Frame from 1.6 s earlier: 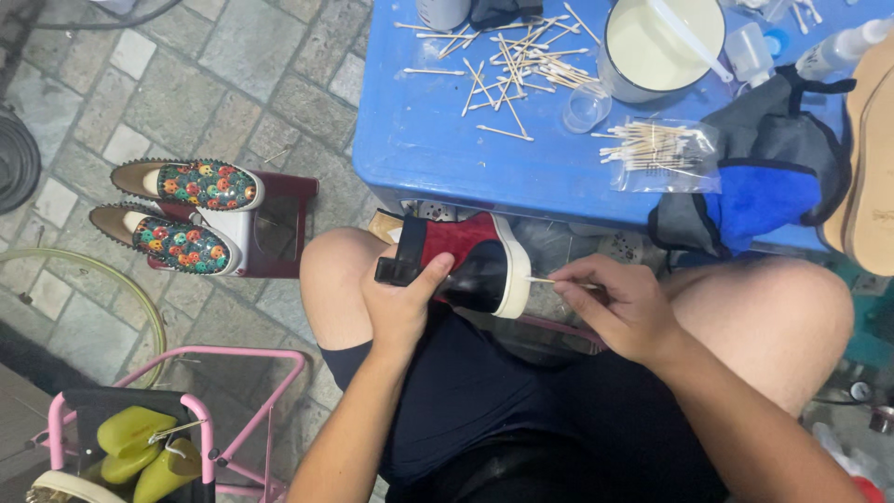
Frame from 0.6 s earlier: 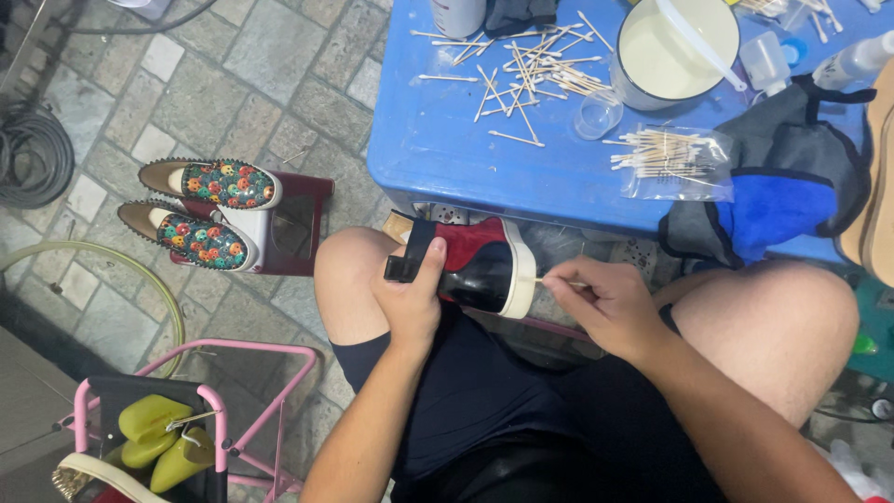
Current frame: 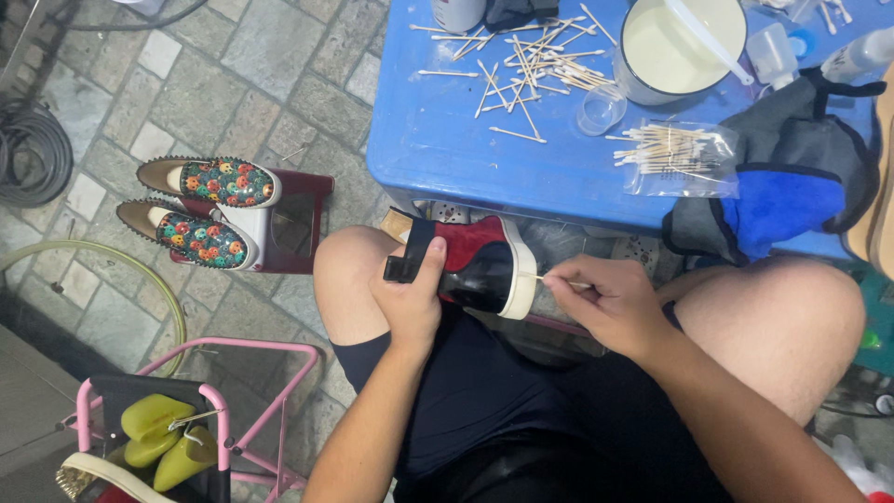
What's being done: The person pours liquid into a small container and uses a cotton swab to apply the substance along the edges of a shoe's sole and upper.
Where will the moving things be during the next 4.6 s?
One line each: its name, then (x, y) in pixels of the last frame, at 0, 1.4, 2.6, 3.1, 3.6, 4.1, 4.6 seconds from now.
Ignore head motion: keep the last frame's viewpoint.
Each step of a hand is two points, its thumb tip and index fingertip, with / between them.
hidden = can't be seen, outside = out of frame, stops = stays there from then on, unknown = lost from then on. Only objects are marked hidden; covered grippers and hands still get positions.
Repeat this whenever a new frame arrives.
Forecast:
red and black high-top sneaker: (467, 263) (463, 266) (458, 268) (452, 281) (446, 280) (460, 277) (467, 275)
wooden cotton swab: (550, 279) (553, 292) (619, 97) (621, 103) (622, 110) (623, 116) (625, 118)
left hand: (438, 244)/(439, 263) (428, 249)/(428, 267) (430, 255)/(425, 281) (430, 264)/(433, 280) (422, 269)/(422, 279) (433, 262)/(432, 282) (438, 263)/(440, 275)
right hand: (552, 288)/(551, 283) (558, 300)/(555, 298) (639, 116)/(645, 108) unknown

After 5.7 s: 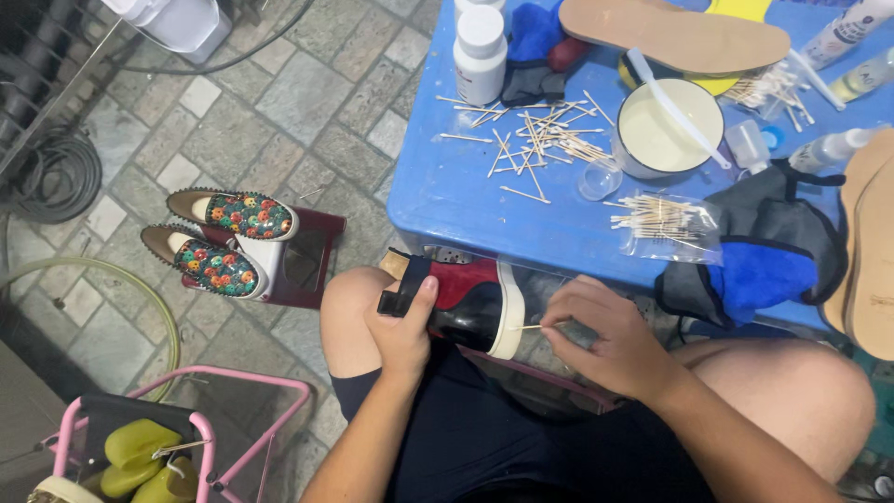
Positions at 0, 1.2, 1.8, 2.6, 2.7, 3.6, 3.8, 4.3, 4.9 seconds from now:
wooden cotton swab: (536, 327) (533, 337) (538, 323) (530, 335) (530, 323) (548, 314) (536, 326) (522, 339) (551, 273)
right hand: (552, 333)/(553, 325) (547, 340)/(541, 327) (539, 327)/(542, 318) (535, 335)/(536, 323) (535, 332)/(535, 321) (553, 325)/(548, 315) (539, 330)/(538, 317) (530, 350)/(522, 331) (553, 283)/(553, 272)

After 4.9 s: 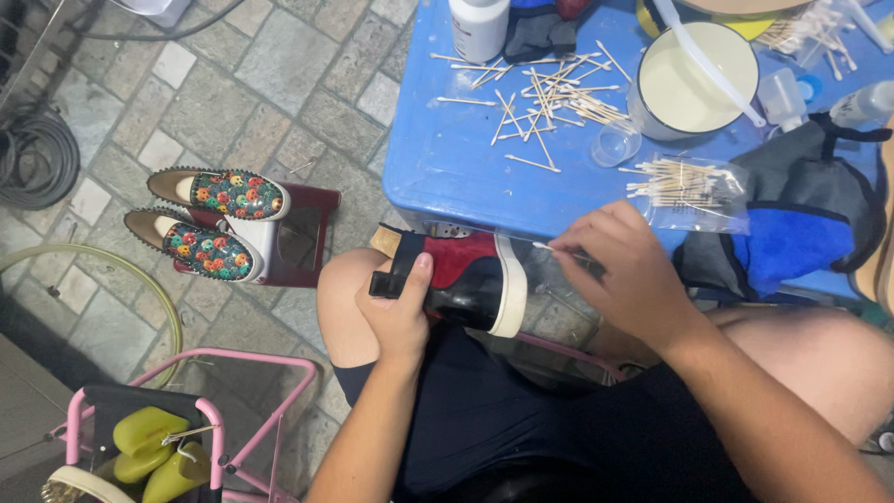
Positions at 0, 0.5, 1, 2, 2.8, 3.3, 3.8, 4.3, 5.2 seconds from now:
red and black high-top sneaker: (455, 278) (452, 276) (453, 275) (449, 276) (446, 277) (377, 283) (374, 279) (379, 281) (381, 281)
wooden cotton swab: (556, 249) (638, 182) (639, 187) (626, 141) (634, 131) (494, 296) (449, 313) (453, 316) (471, 302)
left hand: (424, 258)/(425, 275) (419, 259)/(419, 277) (419, 257)/(423, 276) (417, 264)/(417, 284) (413, 268)/(413, 286) (337, 262)/(337, 264) (340, 259)/(340, 273) (345, 263)/(348, 281) (349, 264)/(350, 286)
right hand: (557, 259)/(557, 247) (642, 191)/(642, 175) (642, 192)/(649, 185) (646, 151)/(636, 135) (669, 146)/(649, 130) (506, 303)/(498, 298) (459, 324)/(456, 312) (453, 326)/(453, 318) (477, 314)/(470, 302)

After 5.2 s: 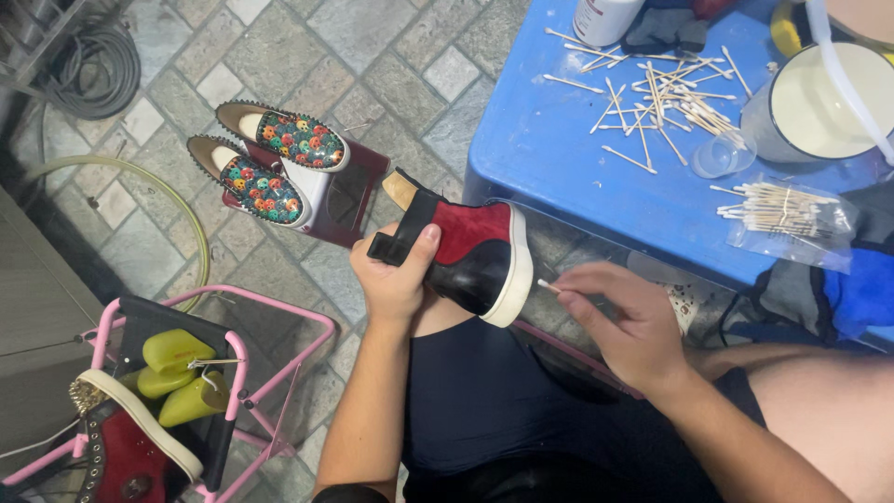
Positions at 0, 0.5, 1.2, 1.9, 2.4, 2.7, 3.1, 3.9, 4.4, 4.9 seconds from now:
wooden cotton swab: (559, 291) (553, 301) (544, 312) (546, 313) (547, 310) (550, 304) (550, 310) (553, 299) (550, 313) (550, 305)
right hand: (565, 304)/(558, 290) (553, 315)/(551, 303) (551, 314)/(543, 303) (553, 315)/(545, 304) (552, 315)/(547, 301) (551, 312)/(547, 296) (544, 310)/(544, 298) (555, 307)/(556, 299) (544, 313)/(548, 310) (551, 309)/(556, 301)

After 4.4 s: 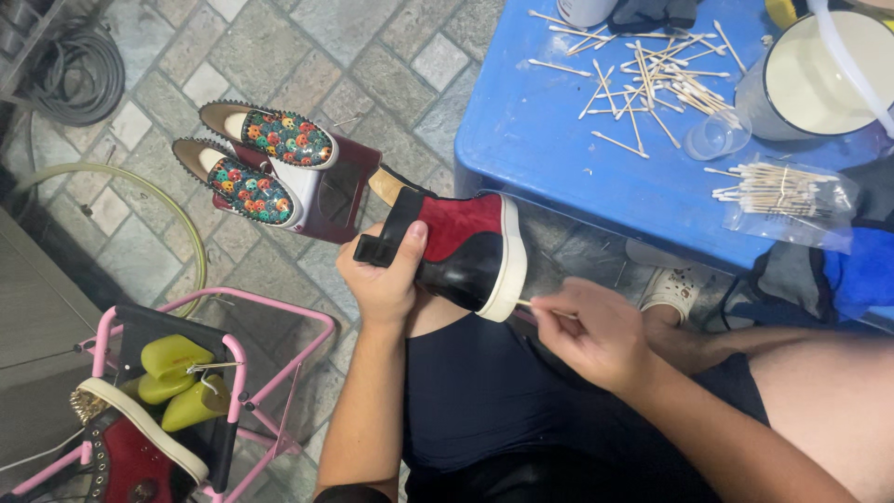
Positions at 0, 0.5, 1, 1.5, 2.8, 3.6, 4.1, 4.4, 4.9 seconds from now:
red and black high-top sneaker: (453, 246) (452, 245) (453, 247) (455, 247) (515, 294) (468, 317) (474, 311) (478, 309) (484, 322)
wooden cotton swab: (541, 307) (542, 299) (540, 308) (531, 317) (644, 272) (570, 271) (566, 266) (571, 268) (598, 265)
left hand: (419, 226)/(416, 244) (421, 225)/(417, 243) (421, 227)/(418, 239) (424, 226)/(420, 246) (513, 351)/(510, 301) (425, 371)/(430, 370) (415, 323)/(469, 238) (493, 334)/(537, 239) (494, 344)/(506, 259)
right hand: (535, 308)/(538, 304) (543, 304)/(547, 295) (544, 304)/(546, 297) (529, 310)/(533, 304) (664, 285)/(649, 284) (583, 274)/(569, 272) (576, 271)/(563, 268) (579, 275)/(568, 272) (607, 273)/(597, 268)

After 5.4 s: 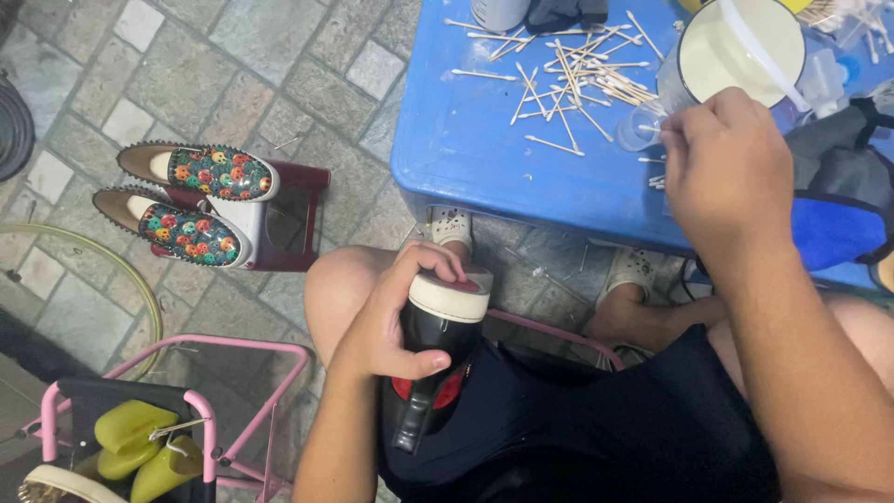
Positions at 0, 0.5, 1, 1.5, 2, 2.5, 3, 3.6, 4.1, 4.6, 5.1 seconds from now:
wooden cotton swab: (658, 130) (665, 122) (497, 320) (497, 319) (504, 315) (486, 307) (489, 315) (483, 331) (493, 313) (490, 319) (494, 326)
left hand: (450, 363)/(451, 278) (458, 373)/(462, 285) (462, 370)/(464, 283) (465, 375)/(466, 289) (464, 376)/(465, 290) (465, 379)/(466, 294) (467, 378)/(468, 293) (465, 377)/(466, 290) (462, 381)/(469, 294) (461, 384)/(472, 299) (462, 383)/(474, 302)
right hand: (671, 138)/(675, 134) (672, 133)/(674, 125) (500, 324)/(506, 311) (503, 323)/(503, 312) (501, 323)/(504, 313) (497, 321)/(499, 307) (498, 320)/(501, 312) (494, 328)/(497, 320) (508, 314)/(506, 304) (506, 319)/(501, 310) (509, 326)/(504, 316)

